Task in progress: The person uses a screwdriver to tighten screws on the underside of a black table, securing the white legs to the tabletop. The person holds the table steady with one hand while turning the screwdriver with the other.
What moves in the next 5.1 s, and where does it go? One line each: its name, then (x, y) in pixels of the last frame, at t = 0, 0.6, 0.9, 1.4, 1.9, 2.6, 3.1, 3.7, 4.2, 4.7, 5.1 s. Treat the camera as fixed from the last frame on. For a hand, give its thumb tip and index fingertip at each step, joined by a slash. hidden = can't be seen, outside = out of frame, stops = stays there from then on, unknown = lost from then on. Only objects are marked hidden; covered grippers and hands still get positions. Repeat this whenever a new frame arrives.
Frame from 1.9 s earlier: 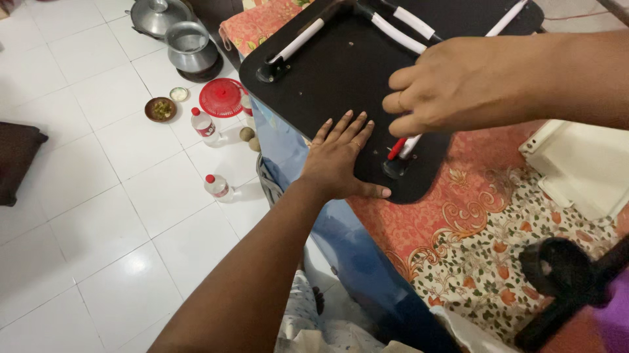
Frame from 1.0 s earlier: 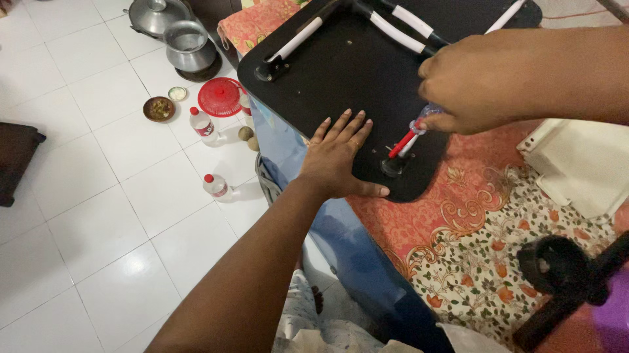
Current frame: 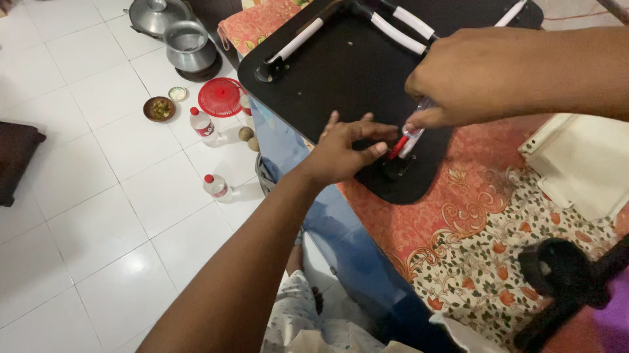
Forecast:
screwdriver with clear handle and red shaft: (411, 129) (415, 116) (415, 125) (415, 122) (476, 108) (474, 113) (471, 113) (477, 108) (473, 109) (482, 107) (477, 111)
left hand: (387, 149)/(394, 130) (408, 143)/(403, 133) (410, 142)/(415, 139) (414, 138)/(415, 130) (443, 153)/(429, 108) (402, 183)/(390, 143) (402, 186)/(388, 138) (397, 183)/(388, 154) stops
right hand: (419, 129)/(444, 100) (425, 122)/(426, 91) (440, 119)/(411, 111) (455, 113)/(438, 105) (494, 88)/(499, 75) (496, 96)/(498, 86) (489, 95)/(495, 84) (498, 91)/(497, 79) (503, 91)/(499, 81) (514, 88)/(507, 77) (505, 91)/(495, 83)

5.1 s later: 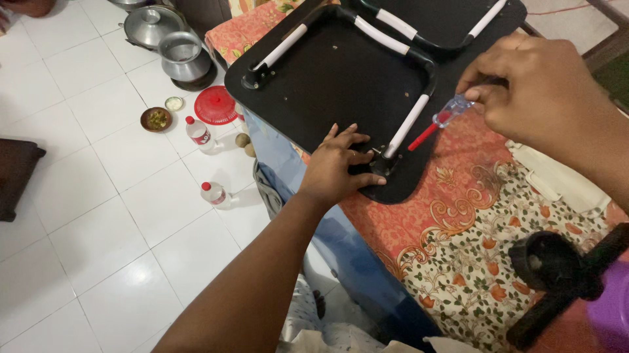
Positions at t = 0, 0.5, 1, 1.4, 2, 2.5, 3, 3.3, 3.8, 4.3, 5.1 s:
screwdriver with clear handle and red shaft: (450, 113) (438, 112) (434, 106) (438, 107) (447, 106) (447, 102) (449, 103) (446, 102) (449, 107) (460, 110) (453, 96)
right hand: (475, 93)/(465, 85) (458, 100)/(456, 80) (434, 101)/(444, 62) (450, 90)/(443, 49) (452, 86)/(455, 62) (465, 82)/(478, 53) (461, 79)/(465, 41) (462, 80)/(467, 50) (460, 81)/(478, 72) (488, 82)/(490, 65) (484, 70)/(487, 42)

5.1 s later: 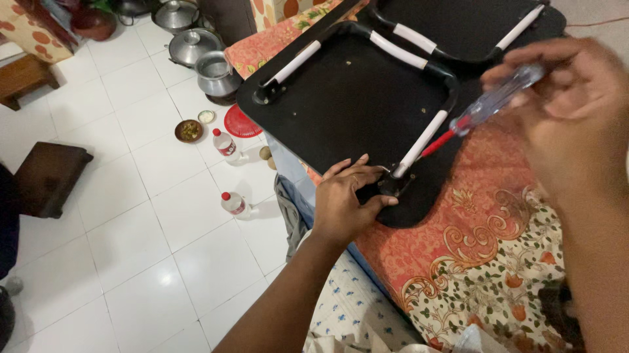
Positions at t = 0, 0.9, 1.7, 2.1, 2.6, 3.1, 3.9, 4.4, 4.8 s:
screwdriver with clear handle and red shaft: (472, 116) (437, 111) (441, 98) (440, 102) (438, 103) (425, 94) (418, 95) (425, 101) (423, 114)
black folding table with white legs: (392, 71) (388, 77) (371, 60) (367, 60) (365, 62) (374, 57) (390, 40) (399, 43) (397, 65)
left hand: (394, 203)/(381, 178) (397, 205)/(384, 180) (395, 190)/(382, 174) (391, 192)/(378, 178) (390, 191)/(377, 179) (390, 193)/(378, 177) (393, 195)/(380, 180) (373, 196)/(376, 159) (359, 170)/(368, 155)
right hand: (511, 86)/(515, 54) (463, 70)/(456, 51) (476, 60)/(465, 45) (471, 70)/(460, 56) (467, 68)/(459, 58) (452, 67)/(439, 58) (433, 63)/(426, 47) (438, 59)/(434, 44) (414, 67)/(444, 45)

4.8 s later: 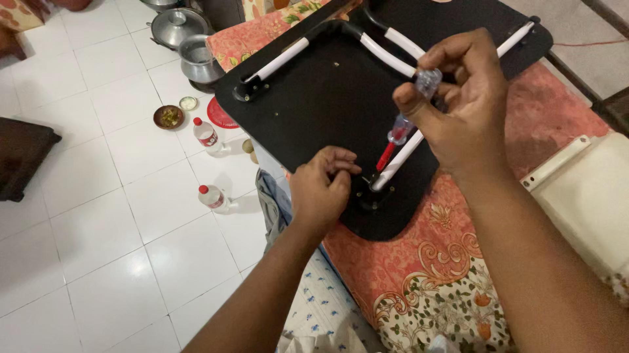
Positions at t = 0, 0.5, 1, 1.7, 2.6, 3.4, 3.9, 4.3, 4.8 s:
screwdriver with clear handle and red shaft: (401, 128) (410, 124) (415, 117) (399, 114) (408, 113) (399, 116) (410, 121) (411, 115) (403, 117)
black folding table with white legs: (379, 76) (372, 74) (376, 66) (380, 59) (384, 60) (379, 74) stops
left hand: (338, 175)/(349, 161) (340, 165)/(344, 152) (342, 168)/(348, 155) (344, 166)/(350, 155) (344, 165)/(349, 155) (388, 143)/(393, 137) (397, 147)/(397, 137) (401, 147)/(400, 138) (400, 139)/(406, 136)
right hand: (395, 80)/(426, 62) (441, 61)/(451, 60) (449, 72)/(466, 50) (410, 74)/(416, 65) (422, 77)/(432, 63) (405, 85)/(440, 52) (424, 76)/(429, 58) (418, 86)/(426, 59) (416, 85)/(416, 55)

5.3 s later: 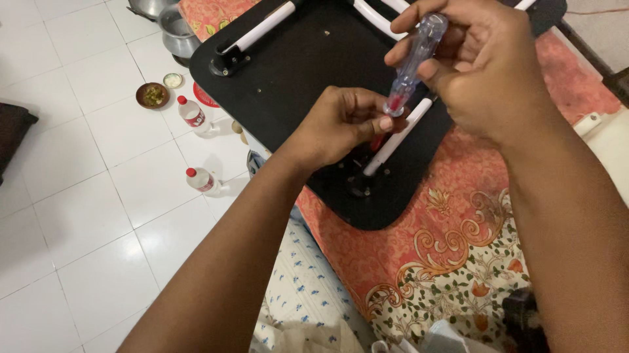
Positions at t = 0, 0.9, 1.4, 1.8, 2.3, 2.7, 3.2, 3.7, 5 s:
left hand: (398, 119)/(404, 111) (388, 121)/(393, 116) (390, 117)/(399, 113) (390, 119)/(390, 117) (396, 128)/(394, 118) (387, 125)/(396, 123) (391, 126)/(397, 126) (385, 132)/(384, 127) (385, 141)/(378, 132)
right hand: (414, 59)/(398, 27) (407, 59)/(385, 24) (406, 54)/(377, 22) (391, 55)/(409, 21) (392, 56)/(418, 11) (410, 61)/(390, 33) (424, 63)/(401, 39) (410, 64)/(421, 37) (420, 66)/(414, 30)

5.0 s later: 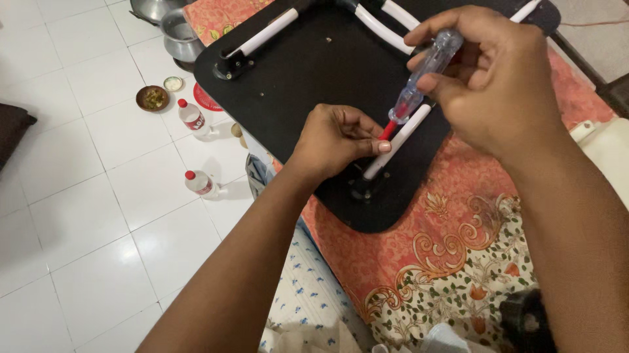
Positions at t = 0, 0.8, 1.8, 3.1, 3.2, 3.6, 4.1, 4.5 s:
screwdriver with clear handle and red shaft: (407, 103) (414, 89) (422, 231) (446, 211) (453, 209) (455, 213) (456, 228) (436, 223)
left hand: (386, 147)/(379, 138) (374, 187)/(342, 166) (367, 154)/(366, 154) (361, 185)/(353, 150) (365, 187)/(355, 151) (365, 184)/(346, 160) (365, 181)/(343, 146) (364, 176)/(357, 159)
right hand: (421, 76)/(416, 42) (447, 61)/(448, 12) (394, 166)/(390, 175) (409, 143)/(422, 149) (404, 146)/(412, 143) (408, 156)/(420, 155) (407, 172)/(413, 177) (437, 151)/(427, 168)

